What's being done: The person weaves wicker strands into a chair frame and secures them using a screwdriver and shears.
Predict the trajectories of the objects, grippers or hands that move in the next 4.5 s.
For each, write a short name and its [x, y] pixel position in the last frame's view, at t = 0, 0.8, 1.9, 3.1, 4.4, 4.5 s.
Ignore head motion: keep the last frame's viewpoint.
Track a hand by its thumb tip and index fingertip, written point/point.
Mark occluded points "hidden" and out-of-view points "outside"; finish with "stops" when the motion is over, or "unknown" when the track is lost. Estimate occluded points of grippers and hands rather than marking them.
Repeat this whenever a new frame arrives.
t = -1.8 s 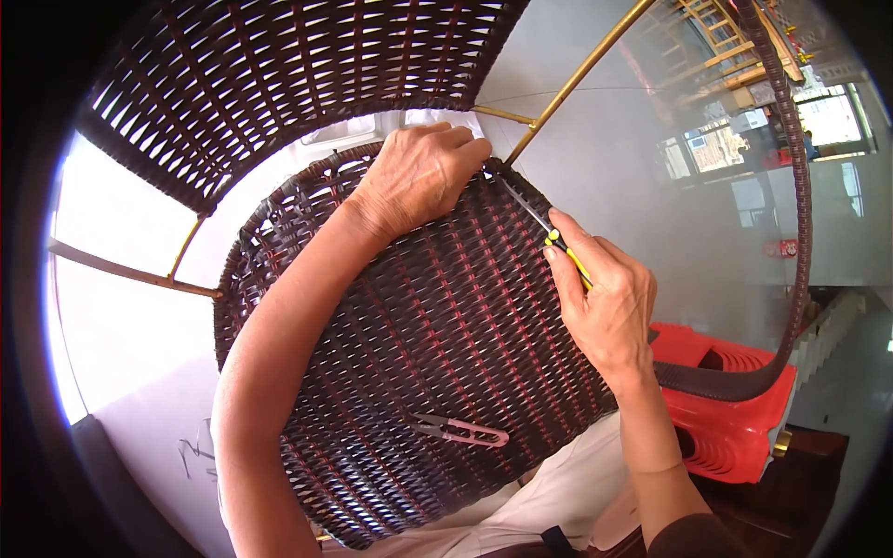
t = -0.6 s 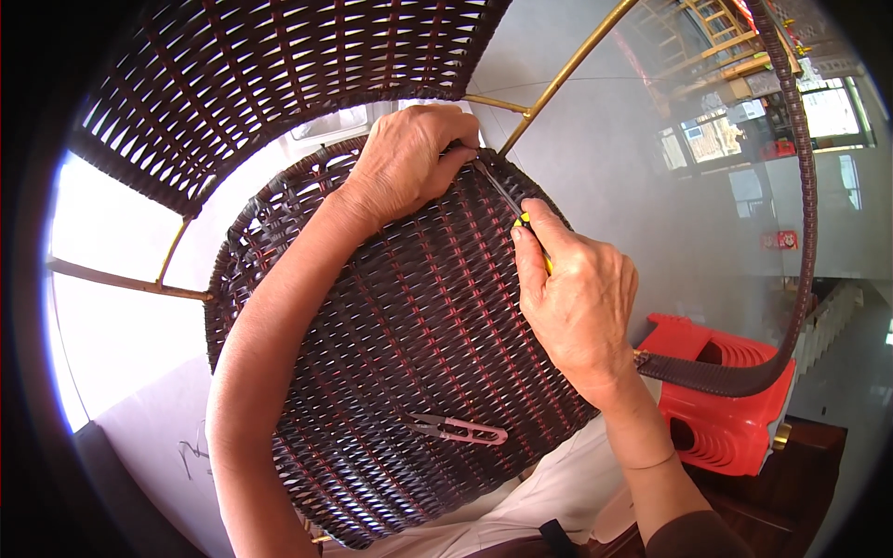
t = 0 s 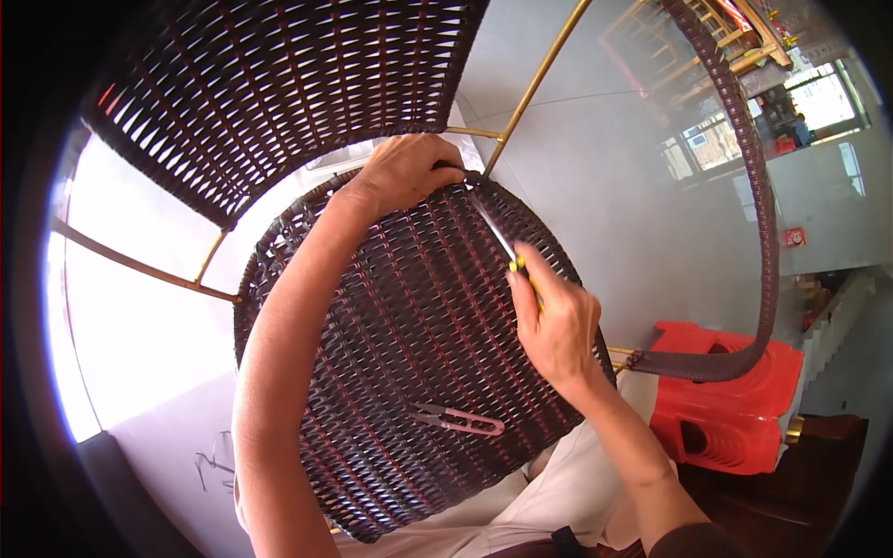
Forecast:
dark wicker chair with gold frame: [407, 307] [416, 299] [406, 292] [423, 290] stops
yellow and black screwdriver: [515, 261] [506, 313] [491, 315] stops
left hand: [461, 175]/[454, 170] [461, 181]/[454, 177] [440, 185]/[448, 181] [429, 185]/[456, 168] [439, 170]/[446, 172] [442, 172]/[448, 174]
right hand: [512, 277]/[522, 251] [501, 327]/[514, 292] [489, 333]/[501, 299] [483, 335]/[499, 295] stops

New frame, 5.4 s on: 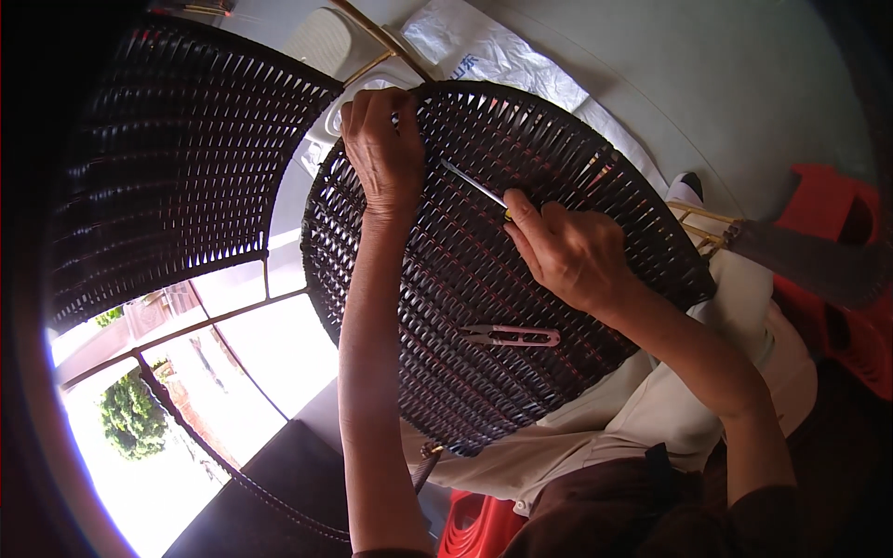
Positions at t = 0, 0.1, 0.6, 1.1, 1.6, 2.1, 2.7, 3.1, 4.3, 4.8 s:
dark wicker chair with gold frame: [444, 237] [443, 238] [447, 239] [450, 239] [450, 246] [444, 242] [449, 246] [418, 269] [437, 260] [412, 286]
yellow and black screwdriver: [505, 209] [506, 210] [503, 207] [505, 206] [504, 199] [505, 205] [513, 196] [467, 85] [464, 75] [443, 52]
left hand: [410, 101]/[408, 101] [413, 101]/[411, 100] [407, 110]/[417, 95] [418, 119]/[420, 93] [413, 131]/[409, 101] [406, 94]/[416, 87] [401, 133]/[366, 108] [460, 413]/[443, 407] [484, 408]/[476, 403] [492, 404]/[483, 398]
right hand: [513, 233]/[508, 191] [515, 232]/[509, 190] [514, 230]/[510, 190] [517, 227]/[509, 186] [512, 219]/[508, 183] [511, 222]/[509, 188] [520, 210]/[520, 180] [482, 97]/[478, 82] [510, 99]/[473, 64] [462, 46]/[457, 45]

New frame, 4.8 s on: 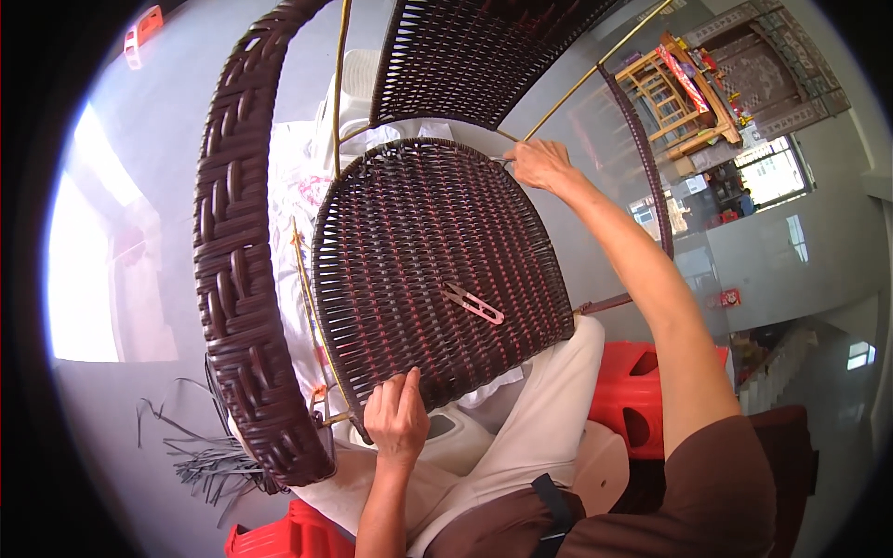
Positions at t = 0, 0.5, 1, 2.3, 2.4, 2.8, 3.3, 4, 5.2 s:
yellow and black screwdriver: [508, 159] [506, 159] [504, 160] [502, 156] [501, 156] [499, 159] [500, 159] [502, 160] [541, 243]
right hand: [524, 165]/[512, 162] [519, 155]/[519, 157] [516, 154]/[515, 154] [518, 147]/[514, 151] [517, 147]/[515, 149] [509, 154]/[508, 153] [496, 160]/[505, 163] [509, 152]/[516, 157] [549, 260]/[550, 248]

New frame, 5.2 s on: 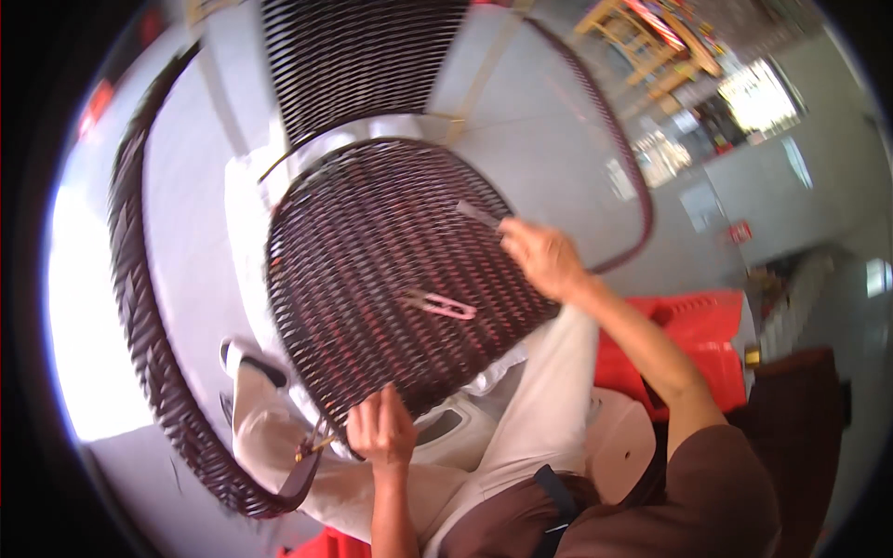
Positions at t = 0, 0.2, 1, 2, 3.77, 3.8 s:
dark wicker chair with gold frame: [391, 244] [388, 254] [397, 245] [365, 263] [379, 252] [384, 254]
yellow and black screwdriver: [494, 225] [589, 329] hidden hidden hidden hidden
pink thread shears: [438, 303] [438, 303] [438, 303] [426, 283] hidden hidden
left hand: [385, 395]/[385, 386] [369, 390]/[365, 380] [362, 389]/[362, 375] [392, 371]/[383, 362] [336, 449]/[289, 406] [334, 445]/[290, 401]
right hand: [506, 241]/[506, 227] [584, 335]/[589, 319] [617, 450]/[627, 440] [434, 274]/[428, 256] [597, 313]/[605, 302] [625, 315]/[632, 305]

